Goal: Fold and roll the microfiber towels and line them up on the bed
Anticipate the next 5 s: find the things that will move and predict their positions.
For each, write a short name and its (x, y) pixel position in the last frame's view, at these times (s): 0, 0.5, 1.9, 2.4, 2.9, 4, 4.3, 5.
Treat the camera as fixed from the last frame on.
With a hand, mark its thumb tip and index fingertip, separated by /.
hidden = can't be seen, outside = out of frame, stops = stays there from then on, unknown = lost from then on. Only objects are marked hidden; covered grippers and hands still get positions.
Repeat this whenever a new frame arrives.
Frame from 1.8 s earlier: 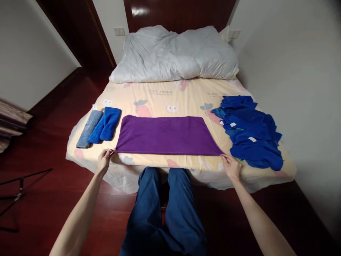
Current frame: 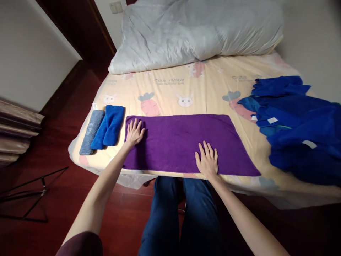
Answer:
purple microfiber towel: (182, 143) (177, 141) stops
left hand: (142, 128)/(139, 120) (140, 125)/(134, 118) (134, 156)/(129, 147) (168, 218)/(164, 201) (178, 195)/(178, 175) (183, 180)/(185, 174) (181, 172)/(185, 170) (181, 173)/(184, 171)
right hand: (197, 153)/(199, 142) (197, 152)/(198, 142) (236, 154)/(236, 143) (199, 218)/(199, 200) (214, 229)/(220, 210) (211, 217)/(217, 199) (214, 195)/(211, 188) (176, 118)/(177, 116)

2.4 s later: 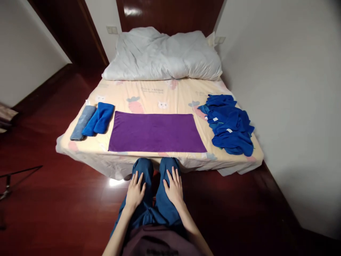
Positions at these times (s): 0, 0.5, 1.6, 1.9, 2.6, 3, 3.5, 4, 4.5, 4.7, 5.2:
purple microfiber towel: (155, 132) (155, 132) (155, 132) (155, 133) (155, 134) (155, 131) (159, 127) (149, 113) (148, 95) (152, 94) (161, 130)
left hand: (145, 184)/(143, 174) (153, 166)/(154, 153) (157, 155)/(159, 152) (156, 152)/(159, 150) (157, 154)/(159, 152) (157, 152)/(158, 152) (156, 149)/(158, 151) (115, 110)/(116, 113) (74, 35)/(78, 46) (76, 38)/(77, 43) (91, 89)/(93, 93)
right hand: (166, 179)/(168, 169) (176, 184)/(180, 173) (174, 178)/(179, 168) (177, 163)/(176, 161) (155, 116)/(157, 115) (157, 110)/(157, 109) (158, 102)/(161, 100) (175, 77)/(182, 72) (208, 59)/(217, 59) (221, 66)/(232, 65) (235, 119)/(241, 112)

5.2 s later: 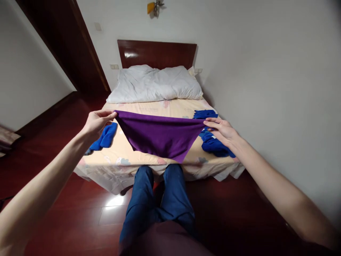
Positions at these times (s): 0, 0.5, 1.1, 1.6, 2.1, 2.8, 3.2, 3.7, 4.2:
purple microfiber towel: (160, 135) (153, 126) (152, 137) (153, 143) (154, 146) (155, 148) (155, 147) stops
left hand: (119, 111)/(117, 113) (127, 103)/(124, 105) (131, 148)/(130, 148) (133, 157)/(132, 159) (138, 142)/(134, 142) (140, 129)/(139, 129) (145, 132)/(143, 128) (148, 140)/(147, 135) (139, 166)/(136, 158)
right hand: (203, 123)/(207, 119) (181, 109)/(186, 107) (174, 144)/(178, 144) (173, 154)/(178, 153) (170, 142)/(174, 142) (169, 128)/(170, 127) (161, 132)/(163, 128) (162, 140)/(161, 134) (174, 158)/(173, 152)

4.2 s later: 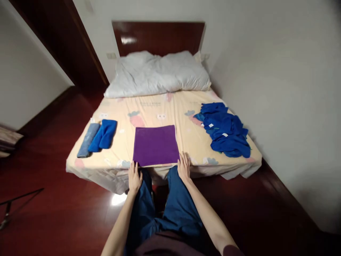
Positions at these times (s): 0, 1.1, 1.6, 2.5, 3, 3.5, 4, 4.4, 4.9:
right hand: (180, 160)/(179, 152) (175, 164)/(170, 159) (180, 161)/(174, 158) (182, 163)/(176, 158) (180, 158)/(180, 157) (181, 154)/(181, 155) stops

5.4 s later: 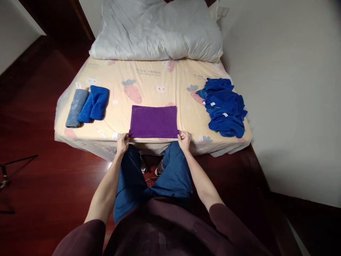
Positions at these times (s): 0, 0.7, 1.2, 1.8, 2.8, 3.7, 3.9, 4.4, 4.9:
left hand: (130, 138)/(131, 135) (129, 139)/(131, 134) (133, 138)/(135, 130) (133, 138)/(135, 131) (128, 139)/(134, 132) (130, 133)/(130, 136) (130, 133)/(130, 136) (130, 132)/(130, 136) (136, 138)/(138, 131)
right hand: (179, 135)/(181, 132) (180, 135)/(179, 132) (176, 138)/(174, 131) (178, 137)/(175, 130) (180, 138)/(176, 132) (179, 132)/(180, 129) (179, 133)/(179, 131) (179, 133)/(179, 131) (174, 136)/(172, 131)

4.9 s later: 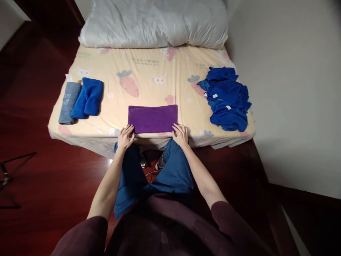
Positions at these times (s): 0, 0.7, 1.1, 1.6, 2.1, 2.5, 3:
left hand: (134, 134)/(135, 127) (129, 134)/(134, 125) (127, 133)/(131, 126) (127, 128)/(125, 124) (126, 128)/(125, 125) (128, 129)/(126, 125) (136, 135)/(137, 125)
right hand: (174, 132)/(172, 127) (178, 131)/(173, 125) (177, 131)/(174, 126) (178, 127)/(179, 123) (178, 127)/(181, 123) (179, 127)/(180, 123) (172, 132)/(170, 125)

